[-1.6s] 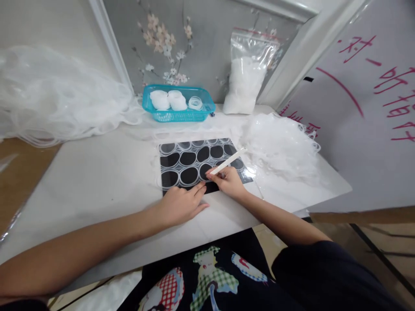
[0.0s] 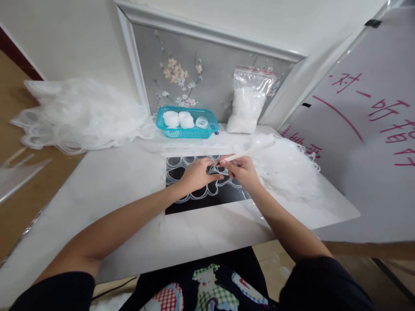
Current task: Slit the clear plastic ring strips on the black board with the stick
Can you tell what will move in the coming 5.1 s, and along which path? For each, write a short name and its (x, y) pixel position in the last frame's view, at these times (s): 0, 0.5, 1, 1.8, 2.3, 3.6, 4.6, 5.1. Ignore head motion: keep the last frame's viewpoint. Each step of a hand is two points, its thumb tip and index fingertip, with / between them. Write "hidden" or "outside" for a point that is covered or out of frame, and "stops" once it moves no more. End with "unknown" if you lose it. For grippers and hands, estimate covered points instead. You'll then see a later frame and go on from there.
flat white stick: (242, 154) (229, 162) (229, 163) (245, 159) hidden (207, 180) (204, 187) (218, 180)
clear plastic sheet of linked rings: (201, 184) (204, 180) (208, 184) (208, 184) (208, 184) (198, 175) (197, 178) (201, 177)
thin clear plastic ring: hidden (211, 181) (209, 157) (213, 158) (289, 132) hidden hidden hidden
left hand: (222, 174)/(217, 167) (209, 159)/(209, 167) (196, 138)/(213, 139) (198, 135)/(211, 138) (306, 126)/(293, 127) (179, 223)/(178, 219) (180, 222)/(178, 217) (183, 218)/(179, 213)
right hand: (222, 159)/(219, 163) (216, 173)/(214, 176) (217, 170)/(214, 174) (231, 161)/(228, 160) unknown

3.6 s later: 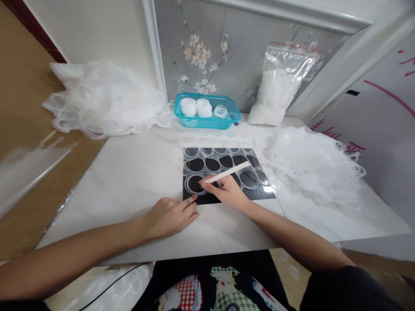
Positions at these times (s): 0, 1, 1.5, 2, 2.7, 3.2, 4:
flat white stick: (227, 173) (223, 180) (239, 173) (239, 177) (239, 178) (240, 188) (247, 150)
left hand: (196, 213)/(194, 209) (196, 213)/(194, 207) (201, 209)/(195, 204) (213, 214)/(208, 206) (214, 213)/(210, 203) (214, 212)/(212, 202) (212, 207)/(213, 199)
right hand: (203, 184)/(199, 184) (201, 190)/(197, 192) (218, 186)/(215, 186) (218, 188)/(214, 188) (219, 188)/(215, 189) (220, 191)/(214, 193) (231, 151)/(228, 154)

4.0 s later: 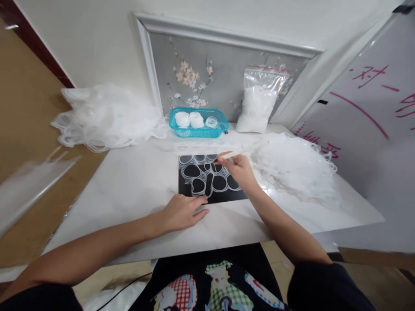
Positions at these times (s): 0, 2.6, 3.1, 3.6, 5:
flat white stick: (232, 155) hidden (225, 157) hidden (214, 180)
clear plastic sheet of linked rings: (207, 175) (214, 161) (214, 161) (214, 161) (213, 172)
left hand: (206, 208)/(207, 201) (197, 150)/(230, 163) (330, 156)/(315, 145) (254, 171)/(258, 137) (193, 217)/(190, 216)

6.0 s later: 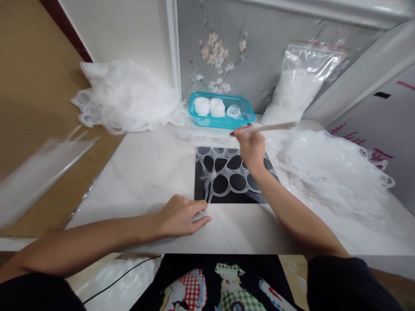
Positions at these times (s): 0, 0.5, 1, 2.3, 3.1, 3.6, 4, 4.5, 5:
flat white stick: (267, 128) (352, 152) hidden hidden (348, 231) (317, 218) outside outside outside
clear plastic sheet of linked rings: (232, 171) (283, 177) stops
thin clear plastic ring: hidden (223, 162) (246, 154) (250, 159) (236, 153) (240, 150) (282, 140) (289, 143) (295, 148)
bunch of clear plastic bands: hidden (265, 130) hidden hidden (298, 148) (275, 141) hidden hidden hidden
left hand: (208, 218)/(205, 215) (209, 136)/(234, 144) (223, 102)/(257, 105) (220, 89)/(272, 88) (210, 97)/(246, 98) (230, 108)/(245, 109) (294, 146)/(280, 140) (285, 150)/(276, 168) (298, 138)/(288, 169)
right hand: (235, 139)/(229, 142) (249, 152)/(237, 154) (327, 152)/(340, 149) (333, 164)/(369, 150) (262, 188)/(304, 206) (263, 164)/(287, 184) (296, 148)/(333, 156) (317, 135)/(344, 147) (324, 142)/(353, 153)

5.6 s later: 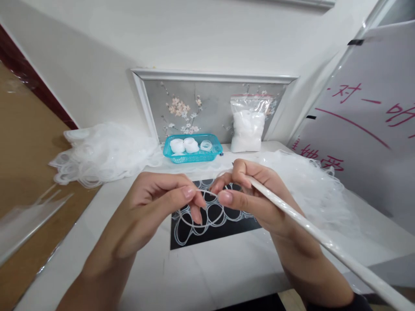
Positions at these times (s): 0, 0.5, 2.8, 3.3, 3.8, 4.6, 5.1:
flat white stick: (318, 235) (321, 235) (297, 205) (305, 207) (260, 186) (290, 178) (209, 220)
bunch of clear plastic bands: hidden hidden (261, 190) (231, 191) (209, 193) (196, 186) (191, 178)
right hand: (217, 197)/(249, 193) (216, 211)/(247, 194) (261, 185)/(267, 193) (251, 169)/(239, 187) (210, 165)/(208, 178) (229, 154)/(212, 159) (202, 203)/(200, 196)

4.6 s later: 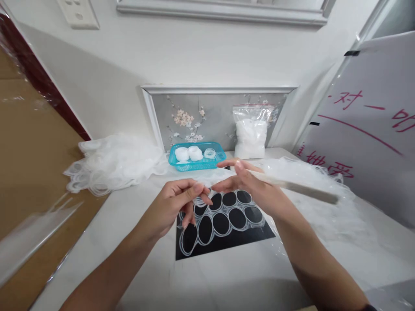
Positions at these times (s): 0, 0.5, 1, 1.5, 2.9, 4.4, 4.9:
flat white stick: (293, 187) (215, 228) stops
bunch of clear plastic bands: (202, 194) (197, 186) (202, 186) (211, 186) (206, 198) (202, 209) (207, 226)
left hand: (206, 185)/(209, 196) (207, 192)/(210, 185) (202, 179)/(214, 184) (214, 196)/(220, 207) (214, 213)/(213, 226) (207, 214)/(213, 208) (209, 260)/(226, 268)
right hand: (233, 163)/(217, 167) (208, 211)/(206, 204) (216, 178)/(207, 189) (231, 164)/(198, 168) (208, 211)/(194, 183) (206, 226)/(192, 223) (225, 239)/(200, 197)

